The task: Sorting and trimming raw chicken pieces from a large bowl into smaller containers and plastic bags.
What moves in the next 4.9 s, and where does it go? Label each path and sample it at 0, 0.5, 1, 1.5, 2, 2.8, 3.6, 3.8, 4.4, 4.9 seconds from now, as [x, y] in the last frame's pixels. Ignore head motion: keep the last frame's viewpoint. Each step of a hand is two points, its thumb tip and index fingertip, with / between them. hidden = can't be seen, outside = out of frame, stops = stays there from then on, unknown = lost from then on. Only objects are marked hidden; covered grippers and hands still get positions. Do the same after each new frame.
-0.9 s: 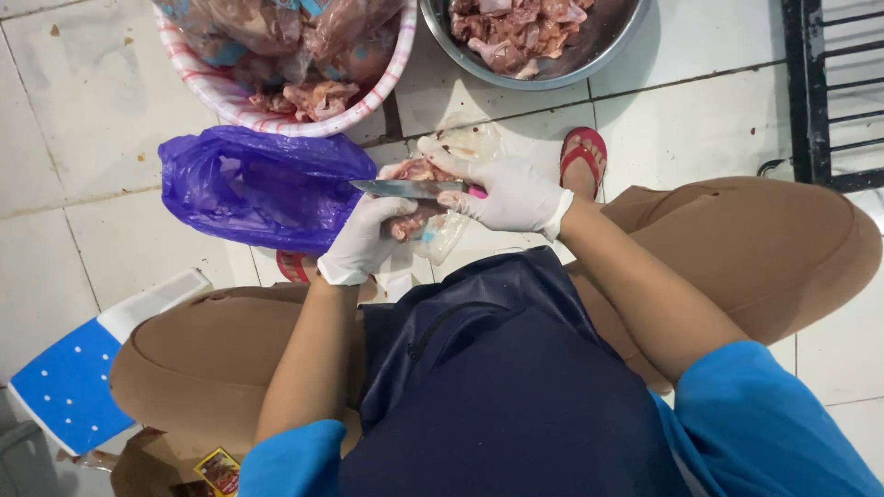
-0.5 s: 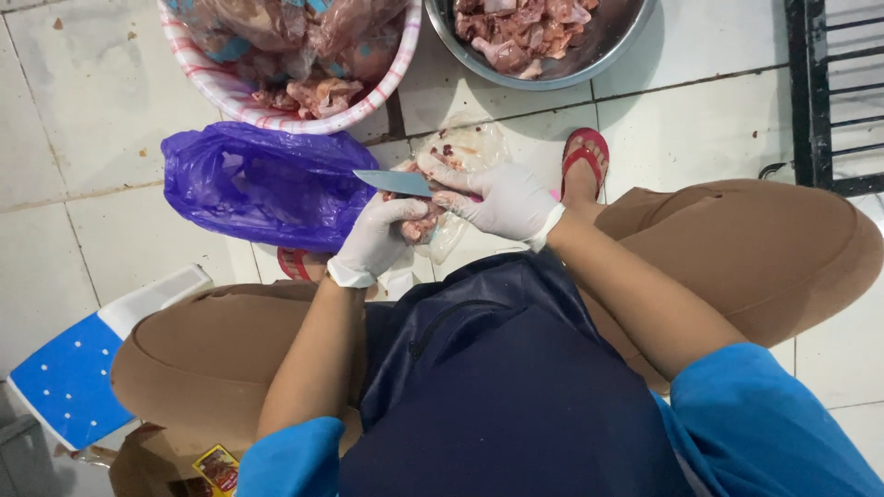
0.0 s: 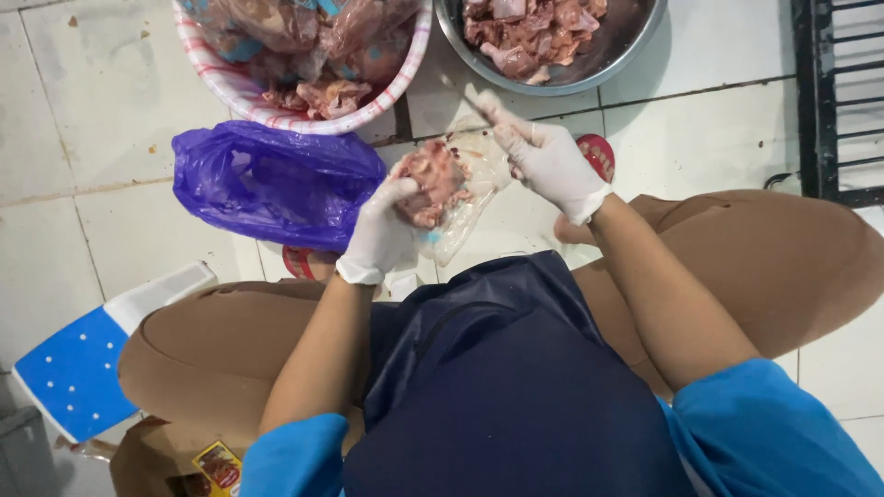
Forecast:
pink-handled knife: [495, 121] [487, 161] [481, 149] [488, 194] [435, 193] [476, 154] [482, 188] [466, 195] [491, 147] [488, 154]
raw chicken piece: [430, 184] [427, 185] [444, 216] [424, 193] [420, 203] [410, 201] [420, 188] [417, 184] [459, 193] [438, 187]
left hand: [415, 184]/[422, 152] [413, 170]/[418, 151] [459, 221]/[466, 187] [444, 183]/[437, 162] [434, 212]/[423, 211] [421, 195]/[417, 179] [403, 180]/[407, 174] [403, 183]/[401, 180] [414, 213]/[410, 161] [418, 186]/[403, 167]
right hand: [494, 128]/[489, 109] [461, 144]/[458, 150] [443, 168]/[456, 169] [467, 163]/[457, 168] [431, 205]/[428, 169] [469, 147]/[471, 166] [442, 172]/[461, 202] [430, 201]/[447, 200] [448, 179]/[452, 151] [479, 143]/[478, 171]

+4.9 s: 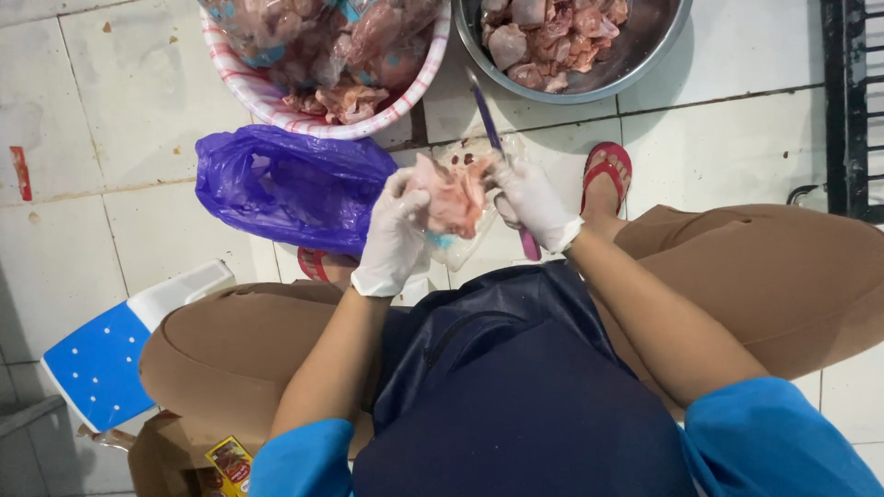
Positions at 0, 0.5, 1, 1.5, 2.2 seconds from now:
pink-handled knife: [501, 163] [503, 164] [500, 168] [485, 172] [532, 154]
raw chicken piece: [450, 195] [460, 204] [438, 189] [447, 183] [429, 159]
left hand: [430, 193]/[416, 175] [452, 200]/[447, 193] [403, 164]/[420, 158] [403, 170]/[431, 160] [395, 148]/[416, 141]
right hand: [492, 152]/[491, 179] [470, 184]/[484, 172] [465, 177]/[477, 182] [443, 196]/[464, 185] [516, 142]/[511, 155]

